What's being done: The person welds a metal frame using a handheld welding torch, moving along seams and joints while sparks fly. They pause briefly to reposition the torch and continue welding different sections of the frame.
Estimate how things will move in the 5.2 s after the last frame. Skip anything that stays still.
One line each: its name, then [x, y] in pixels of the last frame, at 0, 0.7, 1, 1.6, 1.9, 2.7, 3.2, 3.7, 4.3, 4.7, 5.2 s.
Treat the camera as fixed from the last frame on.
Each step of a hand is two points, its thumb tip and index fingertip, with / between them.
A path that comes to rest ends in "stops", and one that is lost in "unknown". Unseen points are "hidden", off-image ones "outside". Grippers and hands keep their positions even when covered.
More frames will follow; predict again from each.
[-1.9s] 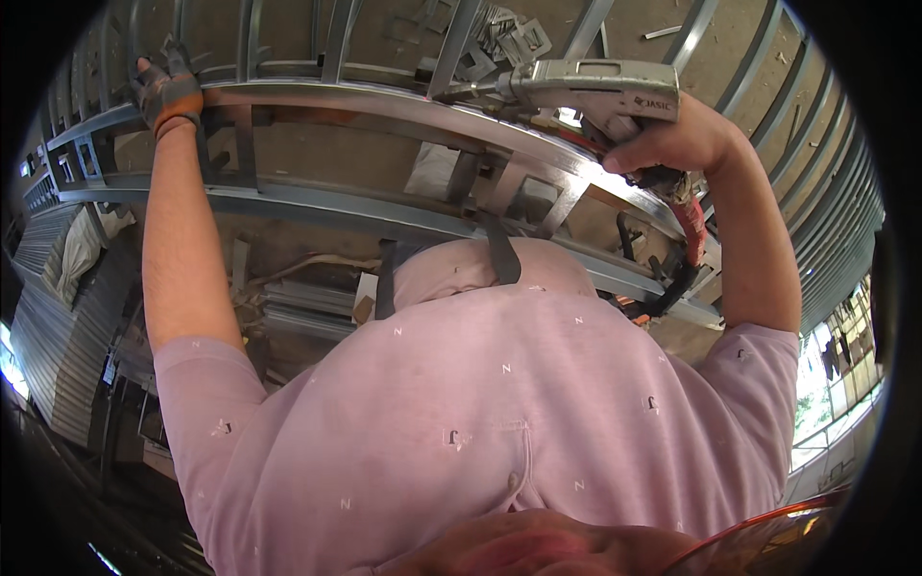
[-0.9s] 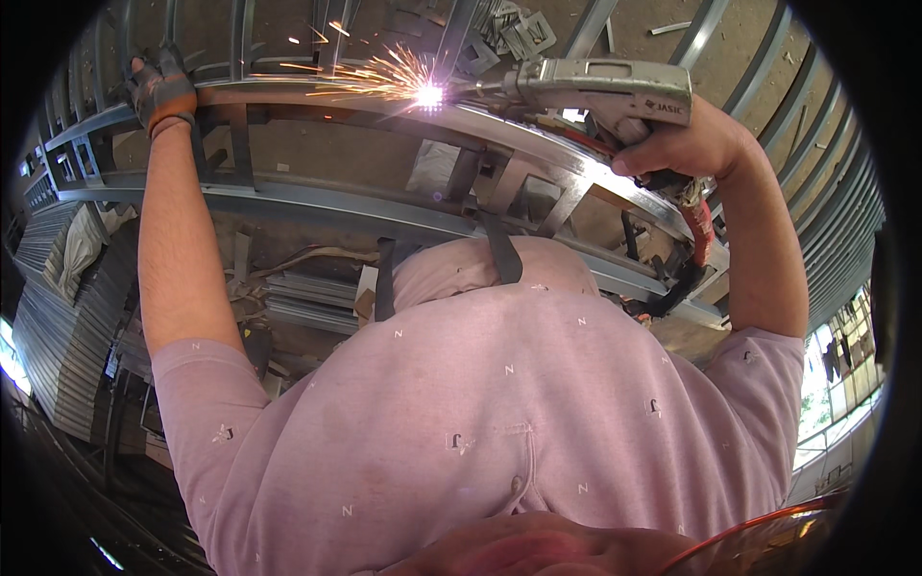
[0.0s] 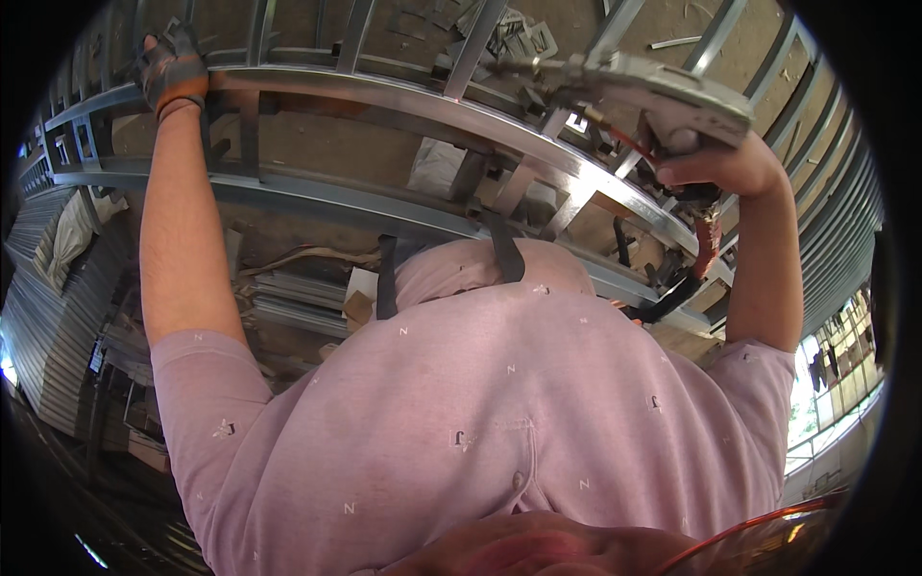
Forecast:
silver handheld laser welding torch: [660, 95] [513, 34] [511, 35] [513, 36] [521, 37] [559, 30] outside outside outside outside outside
left hand: [183, 25]/[150, 31] [188, 35]/[174, 16] [185, 32]/[165, 18] [185, 30]/[152, 34] [183, 33]/[157, 27] [192, 28]/[165, 17] [185, 28]/[150, 25] stops
right hand: [666, 178]/[647, 130] [535, 122]/[516, 83] [534, 122]/[512, 84] [535, 119]/[514, 84] [544, 122]/[527, 88] [574, 119]/[551, 73] [426, 61]/[426, 37] [410, 72]/[407, 49] [417, 75]/[418, 53] [422, 71]/[423, 51] [441, 76]/[443, 54]

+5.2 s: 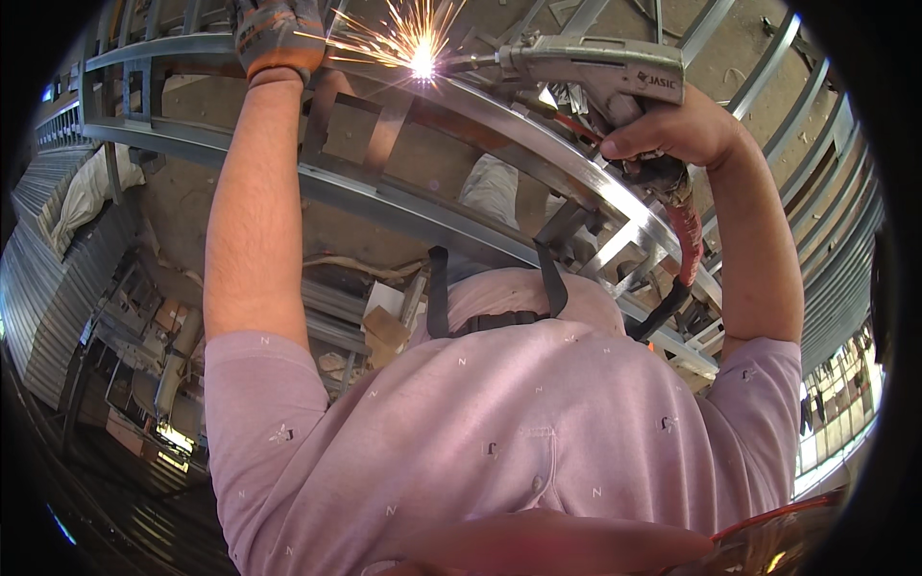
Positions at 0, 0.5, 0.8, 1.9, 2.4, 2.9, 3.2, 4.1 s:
silver handheld laser welding torch: [602, 68] [731, 216] [686, 305] [650, 271] [652, 273] [654, 277] [655, 279] [673, 294]
left hand: outside outside [306, 78]/[254, 71] [293, 115]/[259, 133] [290, 115]/[260, 132] [303, 123]/[252, 134] [288, 112]/[254, 130] [276, 101]/[246, 113]
right hand: [608, 150]/[601, 125] [697, 286]/[695, 252] [672, 346]/[671, 307] [647, 318]/[642, 275] [647, 320]/[644, 283] [647, 323]/[645, 283] [650, 322]/[648, 285] [668, 337]/[668, 301]

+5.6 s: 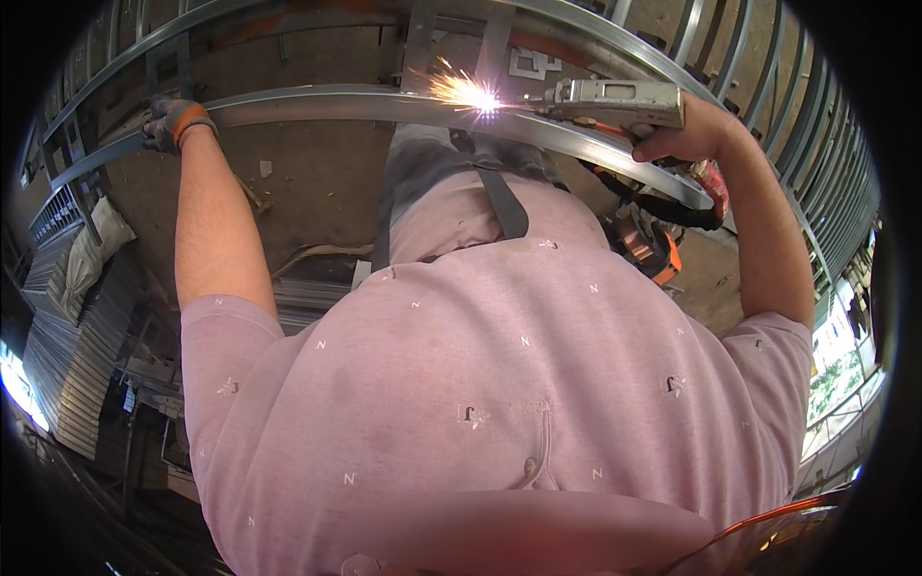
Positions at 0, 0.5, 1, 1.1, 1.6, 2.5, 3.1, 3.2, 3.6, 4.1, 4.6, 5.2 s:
silver handheld laser welding torch: [618, 102] [654, 101] [595, 109] [583, 104] [581, 103] [589, 100] [596, 117] [575, 119] [508, 70] [513, 66] [518, 63] [531, 64]
left hand: [153, 99]/[145, 128] [155, 105]/[148, 127] [158, 84]/[153, 109] [161, 80]/[153, 105] [157, 76]/[147, 107] [173, 67]/[153, 82] [171, 70]/[155, 92] [171, 71]/[156, 94] [167, 75]/[154, 105] stops
right hand: [641, 159]/[622, 118] [653, 154]/[648, 107] [604, 137]/[605, 99] [600, 131]/[600, 95] [595, 125]/[600, 89] [605, 127]/[608, 88] [601, 145]/[604, 107] [585, 145]/[585, 106] [532, 103]/[526, 57] [538, 98]/[529, 53] [542, 98]/[536, 53] [553, 99]/[549, 57]

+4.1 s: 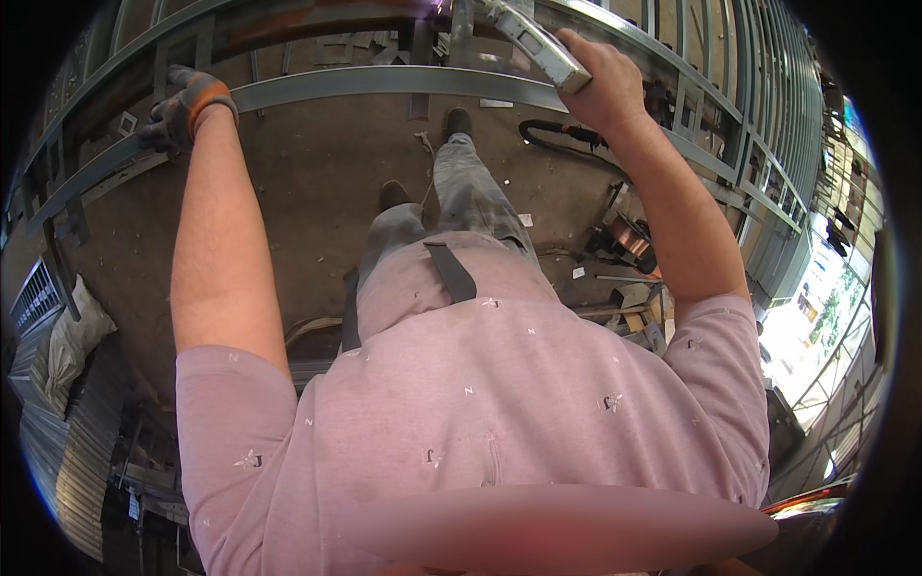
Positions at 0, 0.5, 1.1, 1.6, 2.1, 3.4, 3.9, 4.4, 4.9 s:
silver handheld laser welding torch: [539, 48] [541, 46] [551, 47] [560, 49] [629, 91] [248, 18] [246, 30] [252, 31] [263, 32]
right hand: [564, 73]/[552, 34] [566, 74]/[556, 35] [574, 74]/[566, 38] [579, 76]/[571, 40] [604, 117]/[610, 101] [254, 53]/[254, 49] [264, 54]/[257, 53] [270, 55]/[262, 52] [285, 58]/[273, 52]

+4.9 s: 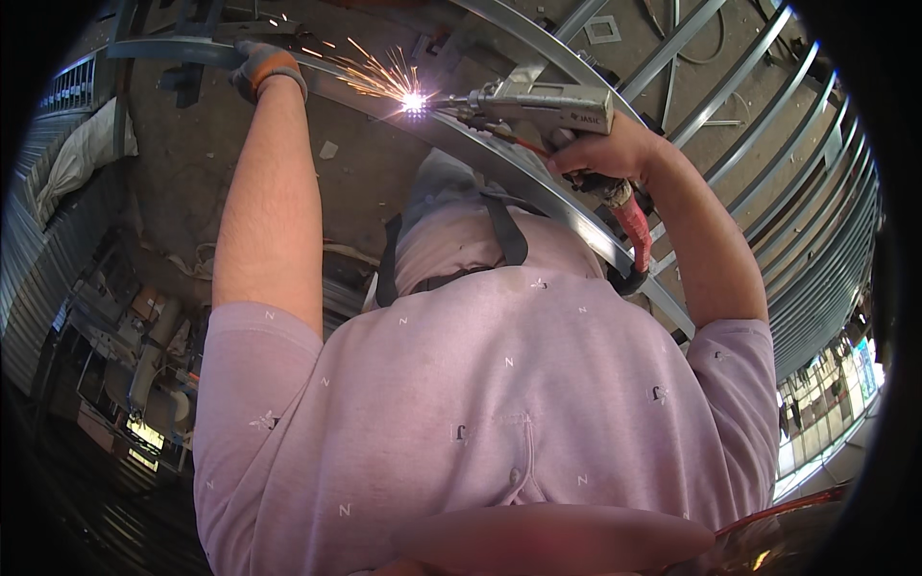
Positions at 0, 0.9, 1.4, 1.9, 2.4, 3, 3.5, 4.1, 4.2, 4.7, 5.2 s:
silver handheld laser welding torch: [547, 107] [599, 137] [595, 156] [598, 159] [599, 161] [599, 164] [618, 184] [569, 151] stops
left hand: [243, 41]/[249, 62] [243, 42]/[245, 66] [240, 44]/[245, 66] [245, 45]/[247, 65] [241, 44]/[243, 66] [244, 52]/[242, 66] [242, 37]/[244, 59] [257, 25]/[248, 49] [258, 25]/[251, 49] [258, 29]/[261, 41] [267, 21]/[248, 57]
right hand: [555, 171]/[537, 125] [601, 197]/[587, 166] [602, 217]/[586, 172] [602, 216]/[587, 170] [604, 220]/[590, 176] [604, 222]/[592, 178] [596, 216]/[608, 176] [569, 185]/[584, 159] [568, 185]/[583, 163] [573, 183]/[587, 168] [577, 184]/[592, 172]

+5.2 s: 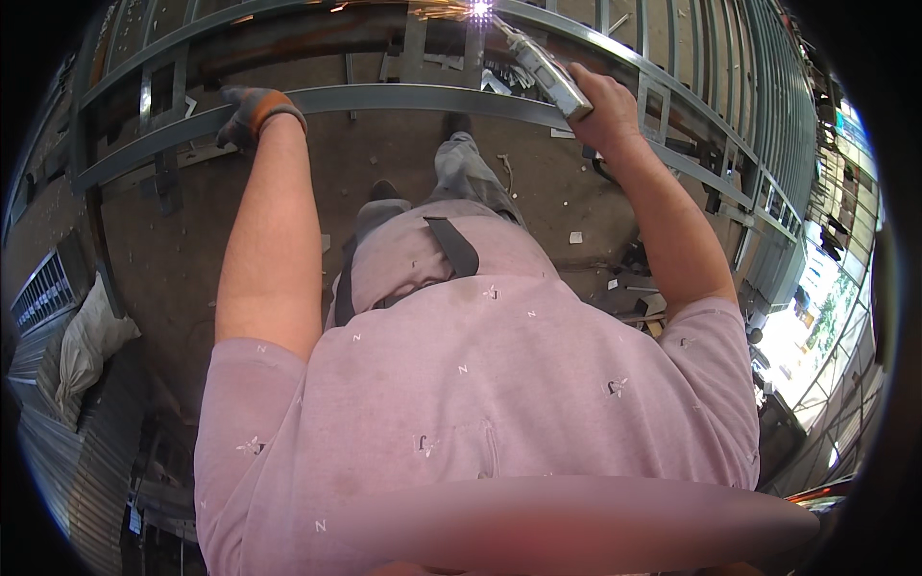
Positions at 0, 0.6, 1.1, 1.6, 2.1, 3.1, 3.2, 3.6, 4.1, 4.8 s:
silver handheld laser welding torch: [549, 75] [554, 74] [550, 80] [491, 55] [492, 55] [503, 54] [505, 56] [509, 57] [496, 65] [543, 101]
right hand: [567, 98]/[571, 81] [573, 100]/[574, 80] [568, 114]/[562, 74] [515, 80]/[510, 56] [514, 79]/[514, 59] [529, 83]/[523, 54] [526, 82]/[526, 59] [530, 80]/[528, 60] [519, 94]/[517, 66] [552, 128]/[547, 93]

